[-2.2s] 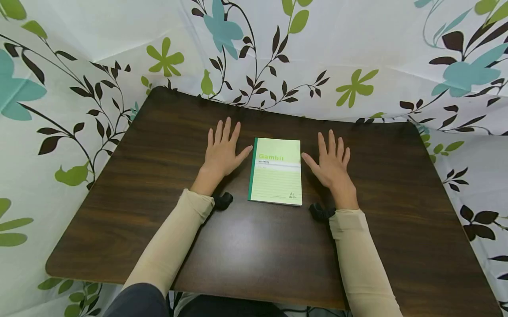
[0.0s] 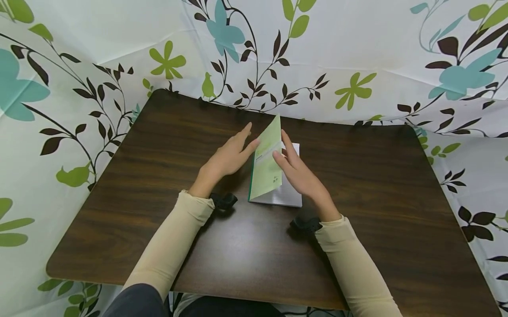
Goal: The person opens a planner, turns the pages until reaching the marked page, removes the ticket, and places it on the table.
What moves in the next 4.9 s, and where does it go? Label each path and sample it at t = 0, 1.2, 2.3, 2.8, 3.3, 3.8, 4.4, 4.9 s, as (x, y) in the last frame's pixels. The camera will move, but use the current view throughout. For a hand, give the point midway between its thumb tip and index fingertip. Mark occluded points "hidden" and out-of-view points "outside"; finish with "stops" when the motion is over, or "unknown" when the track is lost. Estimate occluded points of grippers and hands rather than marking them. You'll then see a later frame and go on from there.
green notebook: (271, 169) (258, 168) (249, 170) (249, 170) (249, 169) (248, 169) stops
left hand: (253, 130) (221, 126) (202, 154) stops
right hand: (276, 138) (284, 157) (289, 155) (287, 157) (294, 154) (282, 144) (249, 152) (221, 169)

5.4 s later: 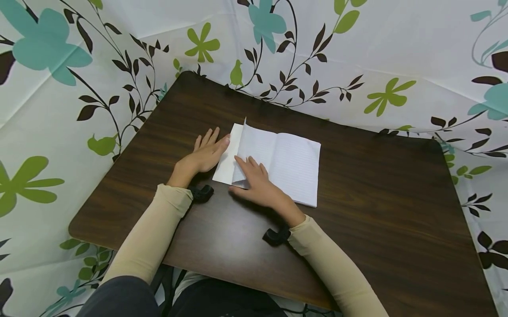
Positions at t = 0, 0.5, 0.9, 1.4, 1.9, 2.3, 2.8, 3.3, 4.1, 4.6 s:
right hand: (229, 172) (222, 182) (224, 194) (254, 178) (299, 157) (312, 148) (311, 150) (319, 149) (314, 157) (301, 152)

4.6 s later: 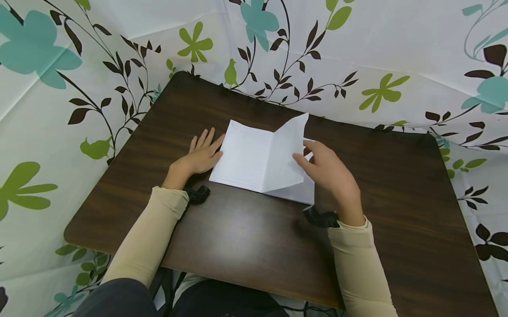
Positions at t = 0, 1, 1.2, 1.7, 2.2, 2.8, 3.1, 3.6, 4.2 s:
right hand: (297, 150) (246, 166) (242, 168) (239, 173) (274, 152) (306, 150) (310, 151) (308, 153) (309, 157)

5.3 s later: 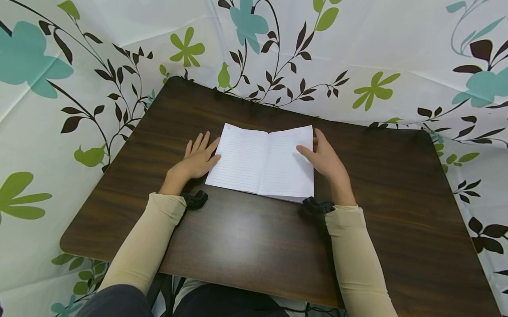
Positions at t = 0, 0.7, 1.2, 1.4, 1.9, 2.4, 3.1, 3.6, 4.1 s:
pink paper ticket: hidden (286, 168) (286, 168) (286, 168) (286, 168) (286, 168) (286, 168) (296, 175) (297, 175)
right hand: (308, 136) (267, 150) (248, 162) (248, 165) (244, 166) (235, 181) (267, 158) (312, 151) (312, 165)

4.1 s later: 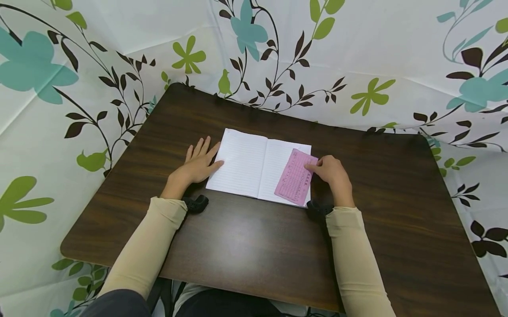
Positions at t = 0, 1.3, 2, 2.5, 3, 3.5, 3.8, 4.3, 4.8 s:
green notebook: (261, 167) (262, 167) (262, 167) (262, 167) (262, 167) (267, 163) (270, 164) (287, 169) (292, 170)
pink paper ticket: (296, 178) (329, 178) (343, 187) (340, 188) stops
left hand: (217, 151) (218, 150) (218, 150) (217, 148) (215, 146) (228, 136) (236, 134) (274, 136) (300, 146)
right hand: (311, 169) (344, 163) (357, 171) (349, 165) (312, 168) (311, 167) unknown

